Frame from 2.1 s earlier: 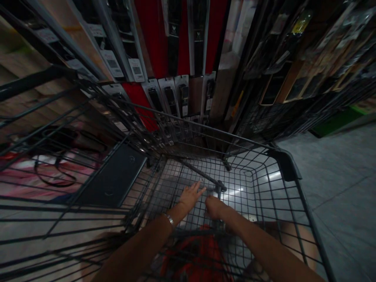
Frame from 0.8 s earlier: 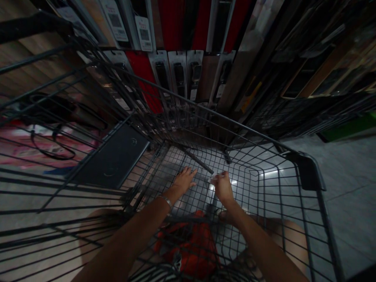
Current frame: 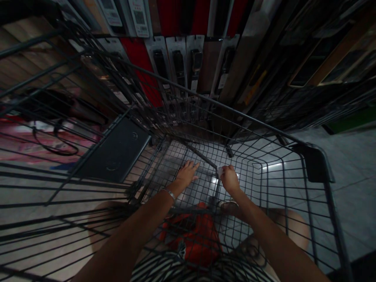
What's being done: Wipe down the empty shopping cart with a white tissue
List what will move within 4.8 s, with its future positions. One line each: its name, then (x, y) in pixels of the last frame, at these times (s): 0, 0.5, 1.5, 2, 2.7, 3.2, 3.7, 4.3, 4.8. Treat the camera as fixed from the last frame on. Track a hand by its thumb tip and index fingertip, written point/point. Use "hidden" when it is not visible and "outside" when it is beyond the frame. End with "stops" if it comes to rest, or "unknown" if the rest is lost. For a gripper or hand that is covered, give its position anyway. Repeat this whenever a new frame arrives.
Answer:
white tissue: (220, 172) (219, 173) (215, 176) (208, 179) (220, 169) (199, 173) (217, 163) (227, 161) (221, 164)
right hand: (224, 172)/(220, 168) (203, 193)/(199, 193) (218, 180)/(213, 177) (214, 180)/(208, 179) (224, 170)/(218, 167) (202, 176)/(197, 177) (219, 165)/(215, 166) (231, 165)/(227, 163) (226, 165)/(222, 163)

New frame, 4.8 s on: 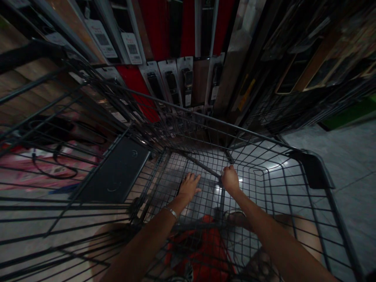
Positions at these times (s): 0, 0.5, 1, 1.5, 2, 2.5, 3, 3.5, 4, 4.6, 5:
white tissue: (223, 174) (218, 180) (215, 170) (212, 173) (207, 198) (211, 183) (214, 181) (212, 189) (210, 193) (215, 171) (206, 183)
right hand: (227, 174)/(224, 172) (222, 187)/(216, 185) (218, 174)/(214, 170) (215, 178)/(209, 176) (209, 200)/(204, 200) (215, 187)/(209, 184) (218, 184)/(212, 182) (217, 194)/(211, 191) (213, 204)/(209, 200) (219, 172)/(214, 170) (210, 188)/(205, 184)

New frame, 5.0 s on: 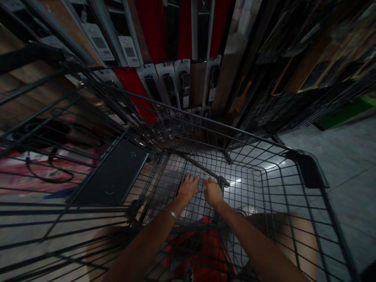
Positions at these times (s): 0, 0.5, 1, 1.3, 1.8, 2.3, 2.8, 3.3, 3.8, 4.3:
white tissue: (205, 185) (207, 182) (209, 179) (207, 172) (201, 186) (202, 180) (203, 174) (201, 174) hidden hidden
right hand: (208, 189)/(204, 186) (207, 215)/(201, 210) (212, 185)/(206, 182) (211, 176)/(206, 174) (205, 191)/(200, 188) (205, 209)/(198, 204) (206, 176)/(201, 175) (204, 177)/(200, 176) (204, 193)/(199, 191) (204, 199)/(200, 197)

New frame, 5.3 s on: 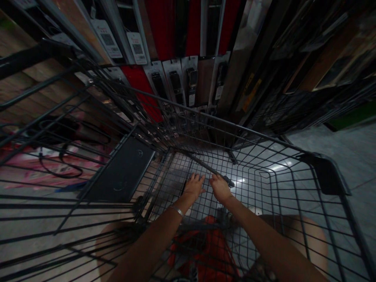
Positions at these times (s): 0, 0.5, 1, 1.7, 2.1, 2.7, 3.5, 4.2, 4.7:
white tissue: (211, 179) (212, 188) (214, 182) (218, 175) (216, 178) (215, 189) (222, 172) (217, 184) (216, 189)
right hand: (214, 184)/(211, 185) (215, 197)/(211, 193) (210, 210)/(208, 206) (222, 179)/(217, 177) (221, 183)/(216, 182) (218, 199)/(214, 194) (225, 176)/(220, 174) (222, 191)/(217, 189) (221, 199)/(216, 194)

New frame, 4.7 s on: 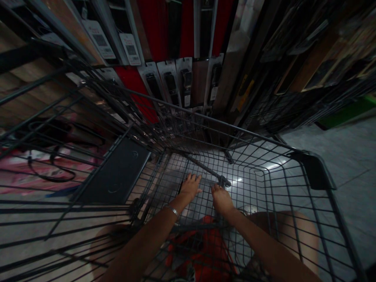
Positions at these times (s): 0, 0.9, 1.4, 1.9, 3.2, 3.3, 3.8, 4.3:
white tissue: (212, 188) (214, 177) (213, 184) (212, 188) (209, 186) (207, 190) (205, 207) hidden
left hand: (200, 191)/(200, 176) (200, 191)/(200, 176) (200, 190)/(201, 177) (200, 190)/(200, 176) (200, 190)/(200, 176) (200, 190)/(200, 176) (199, 192)/(201, 175) (196, 201)/(203, 184)
right hand: (217, 198)/(212, 193) (218, 183)/(214, 181) (217, 190)/(212, 188) (216, 198)/(211, 194) (213, 190)/(208, 189) (210, 194)/(206, 194) (207, 216)/(204, 213) (208, 239)/(205, 230)

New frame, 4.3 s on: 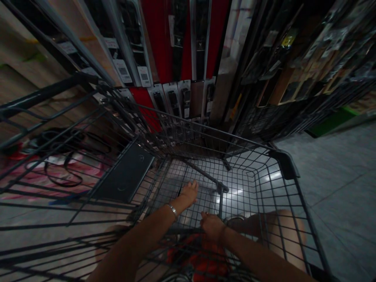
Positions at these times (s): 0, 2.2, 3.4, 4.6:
left hand: (195, 202)/(201, 186) (197, 208)/(209, 187) (197, 212)/(208, 187) (199, 212)/(208, 187)
right hand: (205, 236)/(204, 228) (220, 212)/(216, 209) (227, 198)/(222, 195) (229, 189)/(224, 188)

